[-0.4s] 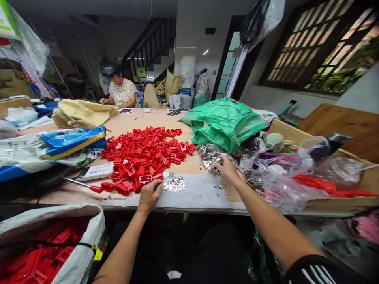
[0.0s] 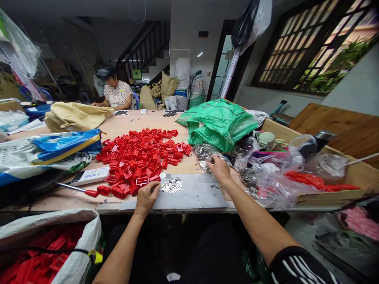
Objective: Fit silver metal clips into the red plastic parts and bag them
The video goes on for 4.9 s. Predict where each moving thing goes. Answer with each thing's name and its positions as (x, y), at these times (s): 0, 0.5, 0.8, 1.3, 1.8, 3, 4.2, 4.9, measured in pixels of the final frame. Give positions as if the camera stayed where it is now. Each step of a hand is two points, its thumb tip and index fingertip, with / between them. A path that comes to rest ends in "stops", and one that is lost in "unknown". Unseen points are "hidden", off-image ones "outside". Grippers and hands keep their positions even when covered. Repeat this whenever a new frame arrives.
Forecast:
handful of silver metal clips: (210, 162) (212, 166) (212, 166) (211, 170) (206, 180) (198, 188) stops
right hand: (209, 162)/(211, 157) (208, 166)/(212, 163) (209, 166)/(211, 162) (207, 170)/(210, 166) (203, 179)/(205, 175) (215, 175)/(211, 173) (227, 184)/(225, 183) (225, 173)/(218, 168)

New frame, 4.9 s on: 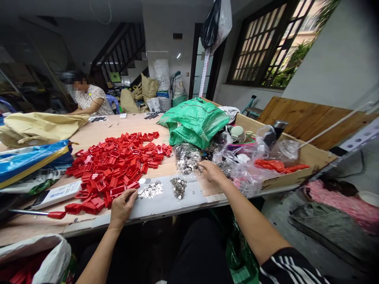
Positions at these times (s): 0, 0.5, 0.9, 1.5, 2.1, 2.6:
right hand: (202, 168)/(196, 164) (203, 170)/(200, 169) (197, 167)/(200, 168) (201, 173)/(201, 172) (196, 176)/(195, 177) (209, 187)/(210, 176)

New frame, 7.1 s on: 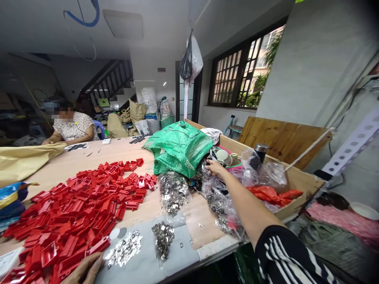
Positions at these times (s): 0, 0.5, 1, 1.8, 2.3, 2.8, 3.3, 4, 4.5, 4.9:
right hand: (203, 165)/(204, 164) (204, 164)/(206, 164) (209, 161)/(211, 161) (199, 225)/(196, 225) (217, 158)/(216, 159) (207, 160)/(210, 163) (187, 190)/(185, 190) (156, 242)/(156, 234) (157, 239)/(151, 238) (168, 236)/(163, 233)

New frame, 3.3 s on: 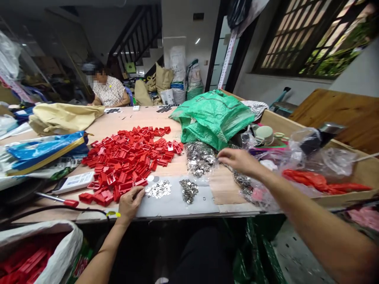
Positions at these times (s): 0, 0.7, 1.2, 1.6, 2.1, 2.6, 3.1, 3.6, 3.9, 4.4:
left hand: (144, 191)/(144, 189) (143, 190)/(145, 189) (143, 190)/(145, 189) (156, 194)/(158, 189) (181, 197)/(183, 199) (183, 201)/(186, 199) (184, 202)/(185, 196) (185, 203)/(186, 203) (179, 202)/(179, 201) (171, 197)/(171, 197)
right hand: (220, 160)/(218, 160) (186, 193)/(185, 188) (186, 191)/(181, 190) (196, 192)/(191, 189) (199, 194)/(196, 194) (194, 191)/(192, 191) (200, 194)/(200, 195) (202, 198)/(197, 194) (193, 192)/(190, 190) (192, 198)/(189, 195)

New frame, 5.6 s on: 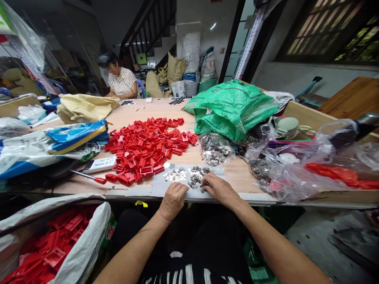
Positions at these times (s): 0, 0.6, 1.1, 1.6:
left hand: (184, 190)/(190, 190) (185, 185)/(189, 181) (192, 186)/(193, 184) (191, 184)/(191, 186)
right hand: (206, 185)/(203, 186) (205, 184)/(201, 182) (203, 182)/(199, 180) (200, 178)/(200, 180)

